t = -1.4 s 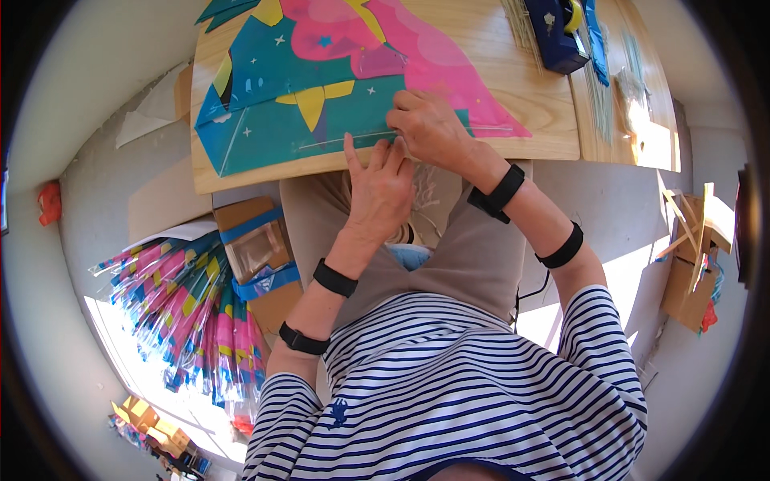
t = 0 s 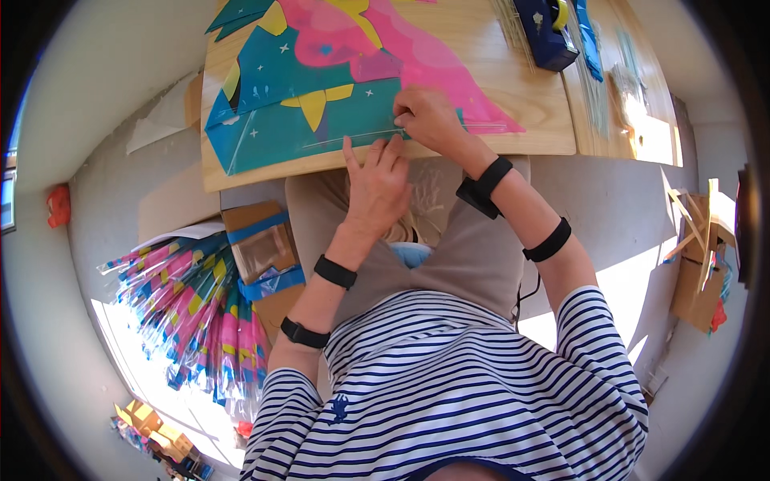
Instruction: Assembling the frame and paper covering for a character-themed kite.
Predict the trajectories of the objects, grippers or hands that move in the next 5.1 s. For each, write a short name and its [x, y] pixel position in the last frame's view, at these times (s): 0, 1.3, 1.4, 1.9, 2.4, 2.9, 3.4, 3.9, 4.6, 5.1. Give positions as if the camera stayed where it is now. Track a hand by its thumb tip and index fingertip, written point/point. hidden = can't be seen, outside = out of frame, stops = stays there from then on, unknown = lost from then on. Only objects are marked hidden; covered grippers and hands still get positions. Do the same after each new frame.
small piece of clear tape: hidden hidden hidden hidden [558, 43] [561, 53] [561, 56] [559, 79] [551, 63] [562, 87]
left hand: [406, 184]/[403, 162] [403, 188]/[400, 170] [402, 187]/[398, 167] [403, 192]/[395, 178] [393, 195]/[387, 184] [391, 194]/[387, 183] [391, 195]/[386, 182] [391, 195]/[386, 184] [398, 188]/[390, 172] [395, 192]/[386, 177]
right hand: [401, 122]/[403, 117] [400, 132]/[404, 131] [396, 137]/[399, 133] [574, 49]/[580, 51] [558, 36]/[561, 46] [567, 52]/[562, 57] [568, 63]/[564, 65] [572, 84]/[565, 83] [557, 63]/[554, 63] [566, 82]/[565, 82]

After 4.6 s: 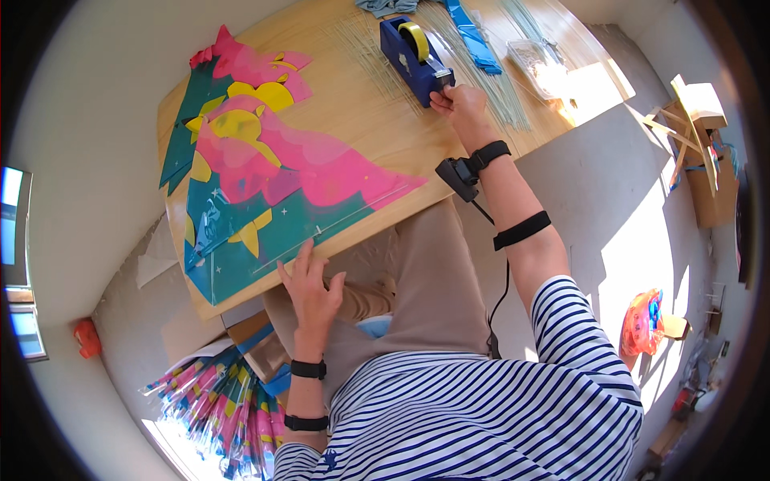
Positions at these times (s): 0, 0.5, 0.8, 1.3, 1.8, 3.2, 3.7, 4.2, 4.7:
teal and pink character kite sheet: [265, 197] [265, 197] [265, 197] [265, 197] [265, 197] [265, 197] [265, 197] [277, 201] [285, 203]
small piece of clear tape: [442, 89] [468, 103] [358, 160] [306, 200] [307, 205] [330, 223] [332, 219] [334, 234] [338, 235]
left hand: [340, 277]/[327, 268] [334, 284]/[321, 276] [348, 291]/[334, 280] [366, 282]/[351, 273] [363, 274]/[348, 266] [362, 270]/[350, 258] [351, 279]/[339, 264] [275, 270]/[253, 253] [252, 256]/[240, 238]
right hand: [447, 86]/[445, 87] [469, 96]/[468, 97] [363, 165]/[364, 158] [332, 208]/[334, 209] [329, 209]/[331, 210] [338, 225]/[334, 216] [338, 215]/[326, 202] [368, 239]/[348, 227] [375, 235]/[363, 231]

